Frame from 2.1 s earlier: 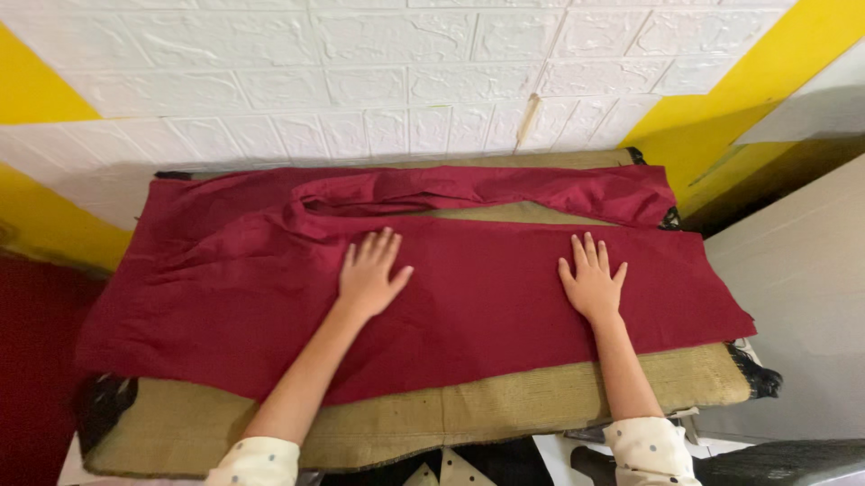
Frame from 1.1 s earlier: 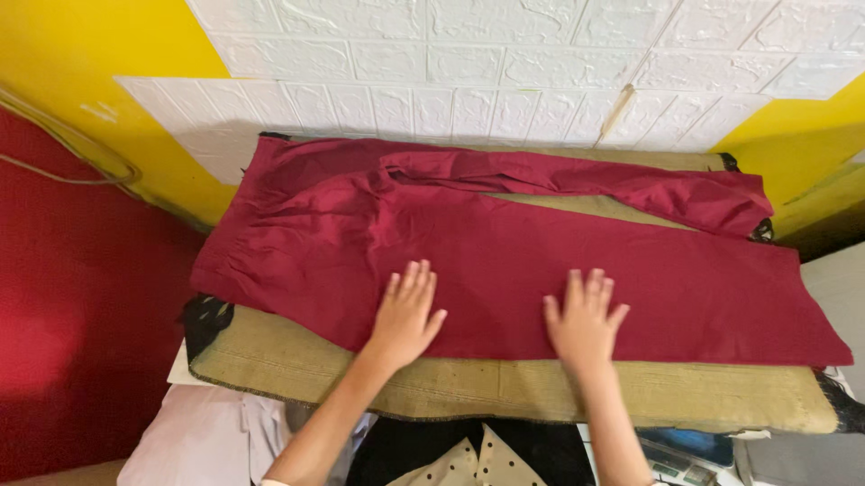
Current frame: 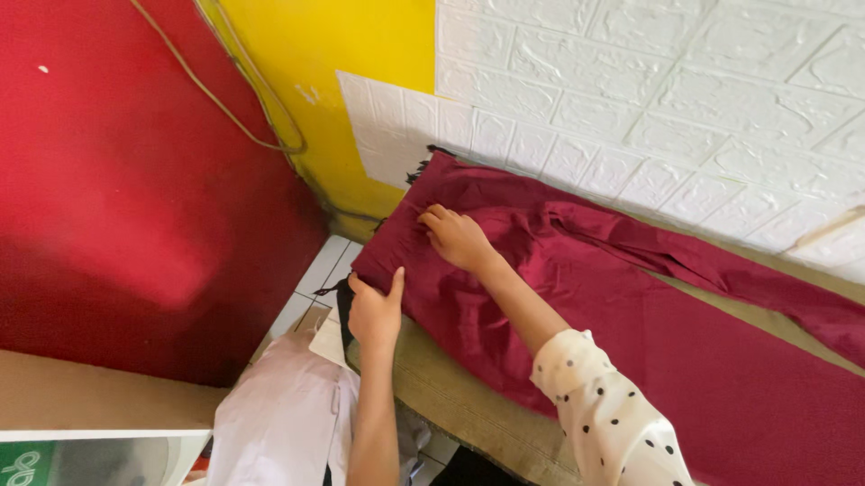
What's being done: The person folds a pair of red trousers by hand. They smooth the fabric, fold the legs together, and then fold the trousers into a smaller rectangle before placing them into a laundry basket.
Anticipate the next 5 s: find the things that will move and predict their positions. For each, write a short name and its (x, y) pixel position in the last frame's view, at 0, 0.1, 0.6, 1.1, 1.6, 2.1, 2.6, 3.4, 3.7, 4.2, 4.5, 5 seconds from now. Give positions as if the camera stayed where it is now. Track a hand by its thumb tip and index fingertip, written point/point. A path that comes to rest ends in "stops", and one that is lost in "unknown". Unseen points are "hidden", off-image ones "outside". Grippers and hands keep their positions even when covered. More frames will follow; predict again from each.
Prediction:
left hand: (398, 275)/(358, 278) (390, 279)/(353, 273) (369, 293)/(346, 273) (473, 308)/(483, 276) (454, 273)/(444, 264) (471, 271)/(481, 238) (506, 263)/(518, 235) (598, 321)/(600, 288) (590, 329)/(595, 290) (716, 412)/(711, 361) (777, 450)/(774, 393) (693, 439)/(702, 395)
right hand: (429, 237)/(419, 221) (422, 227)/(404, 203) (395, 226)/(391, 212) (478, 332)/(492, 292) (611, 327)/(640, 313) (554, 287)/(575, 258) (508, 271)/(517, 249) (599, 336)/(616, 303) (792, 412)/(833, 395) (759, 416)/(781, 385) outside (799, 476)/(829, 443)

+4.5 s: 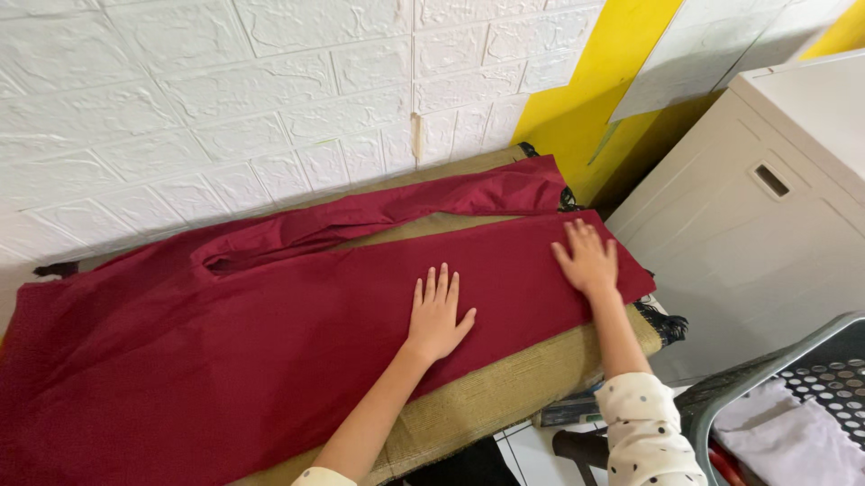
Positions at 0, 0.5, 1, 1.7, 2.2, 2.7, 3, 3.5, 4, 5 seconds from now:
red trousers: (322, 313) (322, 313) (322, 313) (339, 295) (340, 304) (331, 304) (335, 306) (347, 294) (343, 286) (331, 314)
left hand: (474, 312)/(453, 273) (418, 356)/(408, 316) (138, 443)/(97, 421) (211, 265)/(197, 245) (189, 268)/(191, 245) (187, 286)/(205, 267) (199, 275)/(211, 263) (128, 258)/(136, 240) (78, 256)/(68, 252) (0, 470)/(20, 425)
right hand: (553, 248)/(567, 223) (495, 318)/(496, 280) (501, 306)/(503, 271) (451, 213)/(451, 196) (487, 208)/(488, 190) (513, 187)/(511, 182) (514, 203)/(521, 200) (507, 176)/(504, 159) (515, 136)/(522, 127) (586, 253)/(593, 247)

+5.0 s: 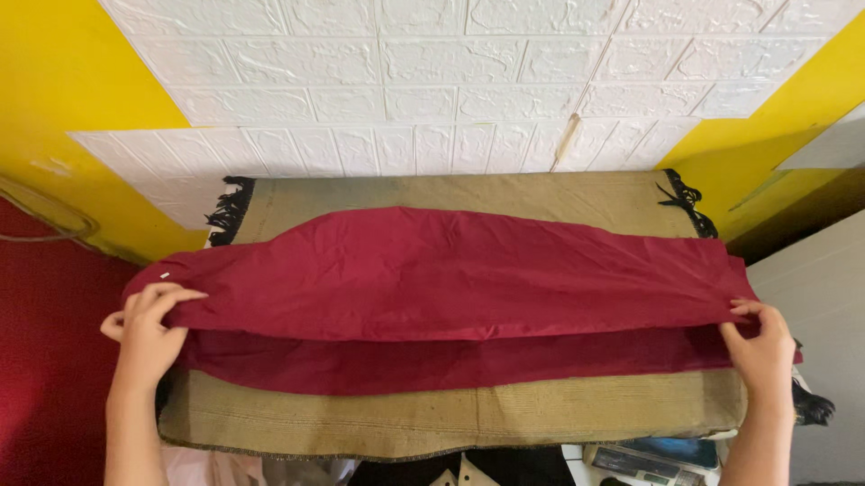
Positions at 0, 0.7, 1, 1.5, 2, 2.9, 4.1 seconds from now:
red trousers: (453, 294) (455, 314) (444, 309) (443, 313) (495, 286) (497, 292) (428, 308)
left hand: (179, 328)/(201, 299) (207, 385)/(213, 353) (338, 350)/(323, 313) (630, 319)/(635, 300) (717, 284)/(715, 268) (707, 299)/(721, 268) (215, 359)/(211, 338)
right hand: (726, 321)/(738, 317) (754, 388)/(745, 363) (765, 316)/(766, 317) (722, 308)/(740, 299) (759, 363)/(801, 385) (792, 370)/(823, 383) (510, 342)/(507, 333)

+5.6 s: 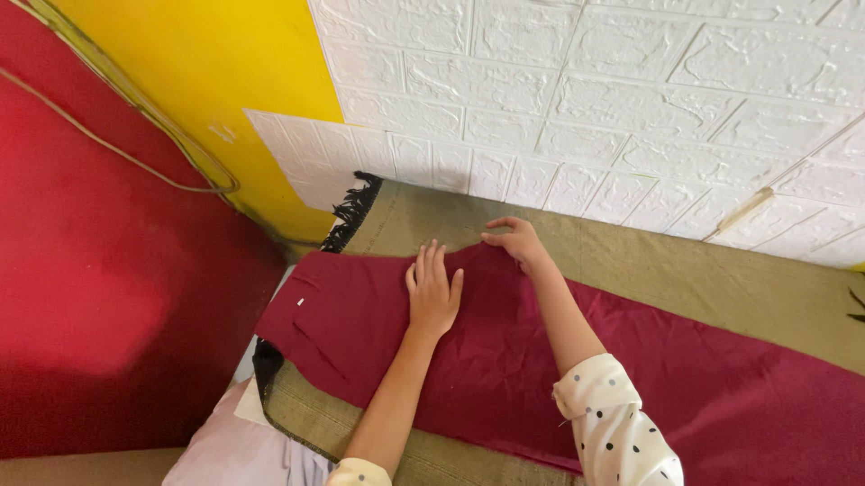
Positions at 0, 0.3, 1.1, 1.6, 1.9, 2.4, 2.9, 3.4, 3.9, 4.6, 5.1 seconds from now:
red trousers: (534, 362) (526, 364) (542, 362) (549, 370) (547, 367) (552, 368) (557, 363) (551, 357) (555, 358) (596, 394) (596, 394)
left hand: (459, 272)/(441, 247) (459, 273)/(439, 249) (451, 267)/(436, 249) (499, 265)/(501, 240) (492, 282)/(491, 257) (502, 252)/(513, 251) (501, 255)/(498, 240) (492, 254)/(499, 240) (486, 257)/(465, 252) (603, 422)/(606, 374) (699, 479)/(698, 424)
right hand: (485, 238)/(488, 228) (476, 252)/(477, 242) (516, 253)/(516, 259) (535, 313)/(516, 285) (536, 309)/(527, 295) (554, 269)/(554, 269) (525, 267)/(523, 256) (502, 253)/(499, 249) (519, 244)/(517, 234) (665, 454)/(683, 412) outside

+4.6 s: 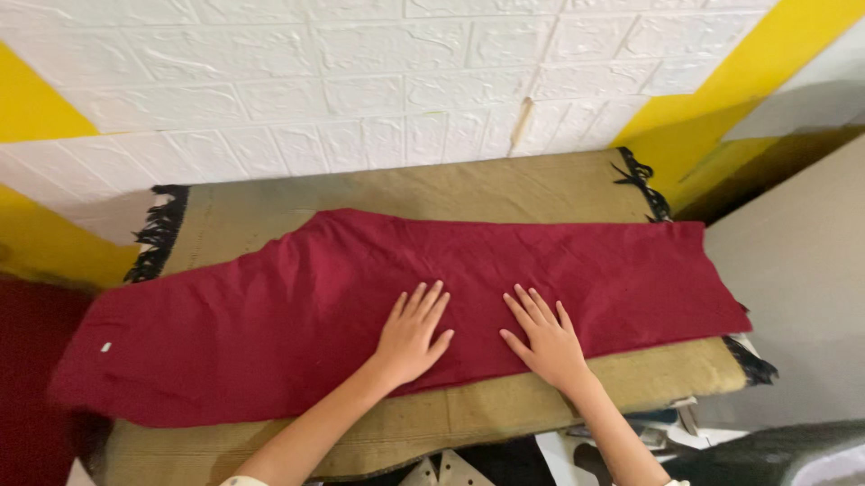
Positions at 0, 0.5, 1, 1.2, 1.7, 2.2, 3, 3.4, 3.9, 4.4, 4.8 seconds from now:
left hand: (453, 332)/(446, 292) (534, 342)/(526, 302) (578, 325)/(570, 287) (572, 304)/(568, 273) (578, 296)/(557, 248) (582, 307)/(556, 251) (571, 281)/(558, 248) (449, 345)/(439, 307) (433, 349)/(426, 312) (401, 315)/(389, 280) (364, 272)/(362, 244)
right hand: (506, 335)/(510, 296) (664, 306)/(692, 287) (689, 295)/(709, 280) (585, 293)/(590, 265) (611, 267)/(625, 240) (679, 257)/(691, 241) (579, 301)/(589, 274) (580, 295)/(591, 267) (460, 332)/(464, 298) (514, 285)/(530, 259) (542, 265)/(544, 237)

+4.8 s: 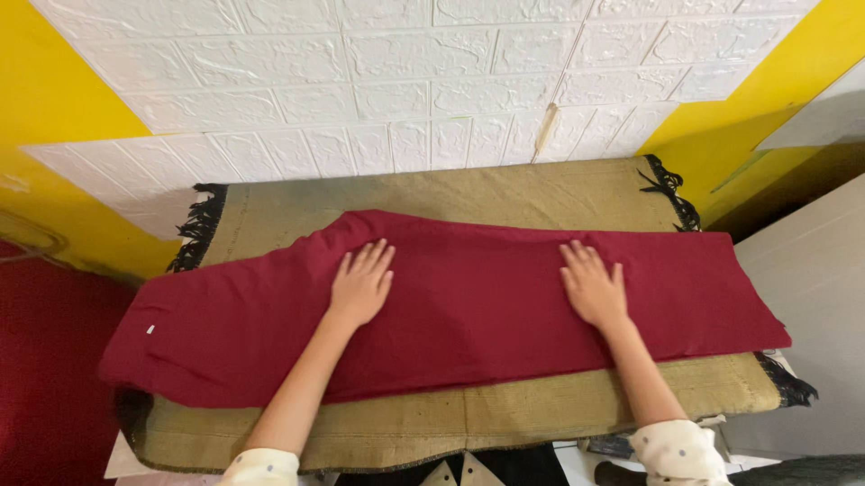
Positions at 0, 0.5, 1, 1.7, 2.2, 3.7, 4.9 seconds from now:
left hand: (388, 273)/(387, 246) (478, 270)/(476, 241) (373, 256)/(362, 227) (325, 270)/(322, 241) (232, 267)/(197, 249) (220, 367)/(207, 336) (192, 354)/(213, 343)
right hand: (565, 273)/(568, 245) (481, 276)/(482, 245) (611, 262)/(629, 239) (347, 268)/(347, 236) (402, 257)/(426, 228) (580, 331)/(593, 304) (715, 314)/(712, 315)

